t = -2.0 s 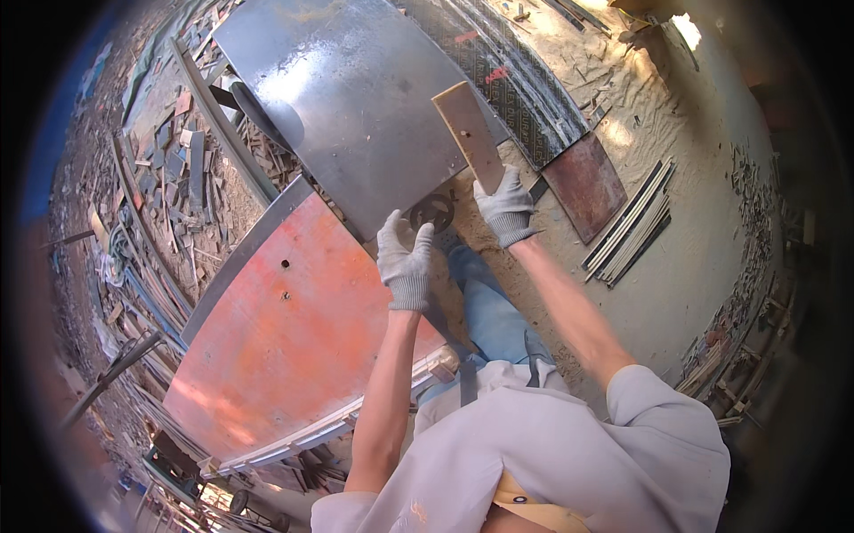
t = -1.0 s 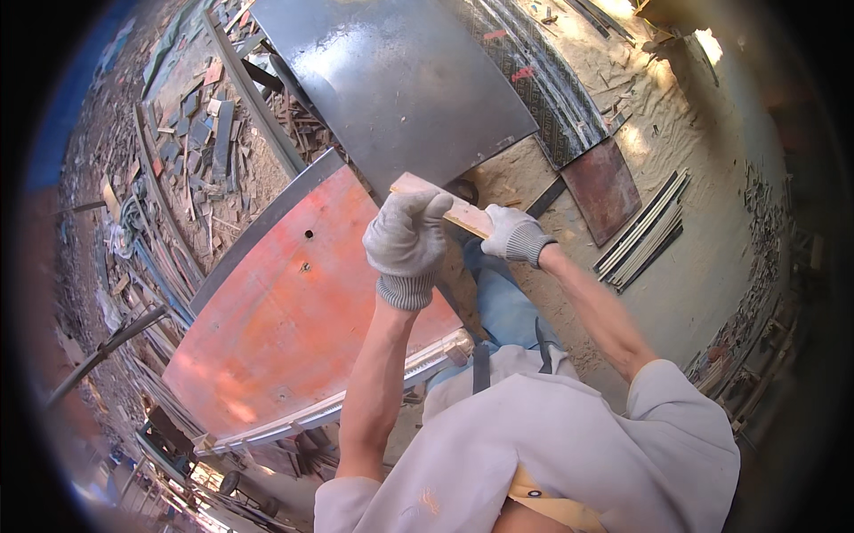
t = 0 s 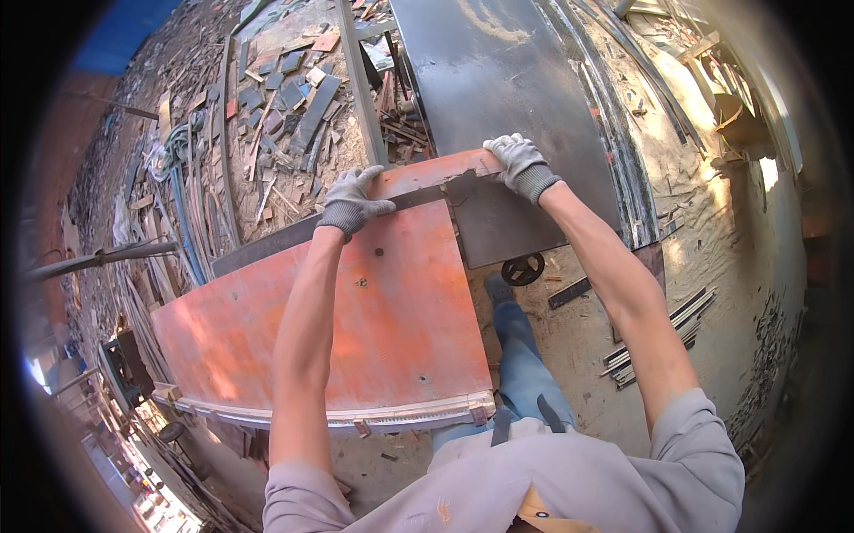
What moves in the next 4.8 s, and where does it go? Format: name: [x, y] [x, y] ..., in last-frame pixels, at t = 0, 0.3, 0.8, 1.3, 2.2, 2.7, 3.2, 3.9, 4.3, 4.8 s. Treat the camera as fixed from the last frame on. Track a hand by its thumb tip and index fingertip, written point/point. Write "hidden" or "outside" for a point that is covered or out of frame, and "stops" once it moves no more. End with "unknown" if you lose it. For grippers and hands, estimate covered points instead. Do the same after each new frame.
small reddish plywood strip: [434, 173] [421, 156] [354, 132] [429, 217] [780, 457] hidden hidden hidden hidden hidden
short jagged reddish plywood piece: hidden hidden [462, 103] [525, 189] hidden hidden hidden hidden hidden hidden
large red-orange plywood sheet: [340, 320] [340, 320] [340, 320] [340, 320] [340, 320] [304, 344] [325, 439] [329, 370] [320, 353] [433, 423]
left hand: [390, 205]/[376, 169] [380, 186]/[370, 153] [344, 158]/[322, 139] [409, 258]/[361, 214] [430, 419]/[412, 398] [393, 485]/[372, 478] [376, 524]/[367, 509] [339, 484]/[348, 468] outside/[475, 521] outside/[430, 503]
right hand: [494, 176]/[487, 144] [479, 161]/[474, 131] [471, 119]/[493, 108] [548, 137]/[483, 160] [729, 490]/[733, 475] [466, 380]/[483, 379] [474, 516]/[503, 515] [553, 393]/[534, 396] [488, 368]/[481, 370] [667, 473]/[663, 464]

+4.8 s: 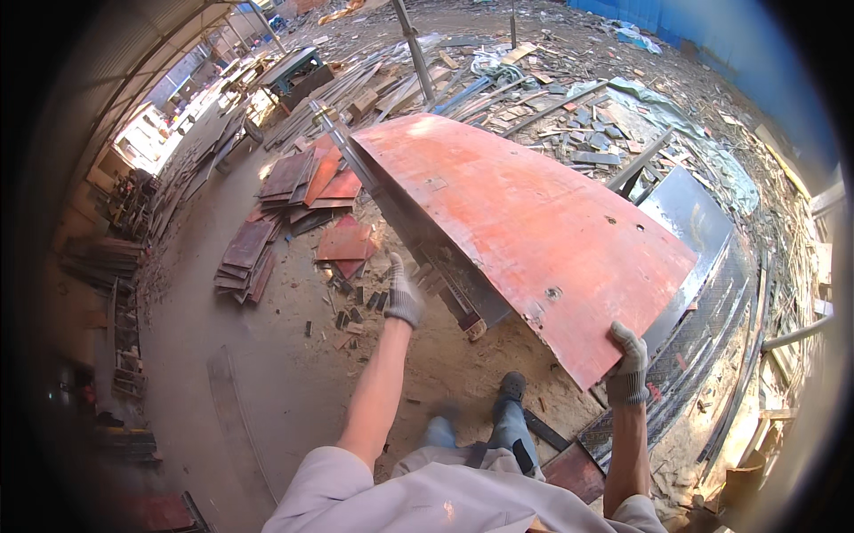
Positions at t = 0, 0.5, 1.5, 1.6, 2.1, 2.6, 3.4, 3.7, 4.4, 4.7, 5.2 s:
large red-orange plywood sheet: [523, 220] [568, 416] outside outside [630, 532] [581, 524] [598, 514] [644, 532] outside outside outside
left hand: [391, 255]/[414, 262] [483, 372]/[489, 368] [608, 471]/[594, 463] [617, 464]/[605, 458] [630, 414]/[621, 413] [590, 401]/[581, 395] outside/[586, 515] unknown
right hand: [618, 324]/[612, 334] outside unknown

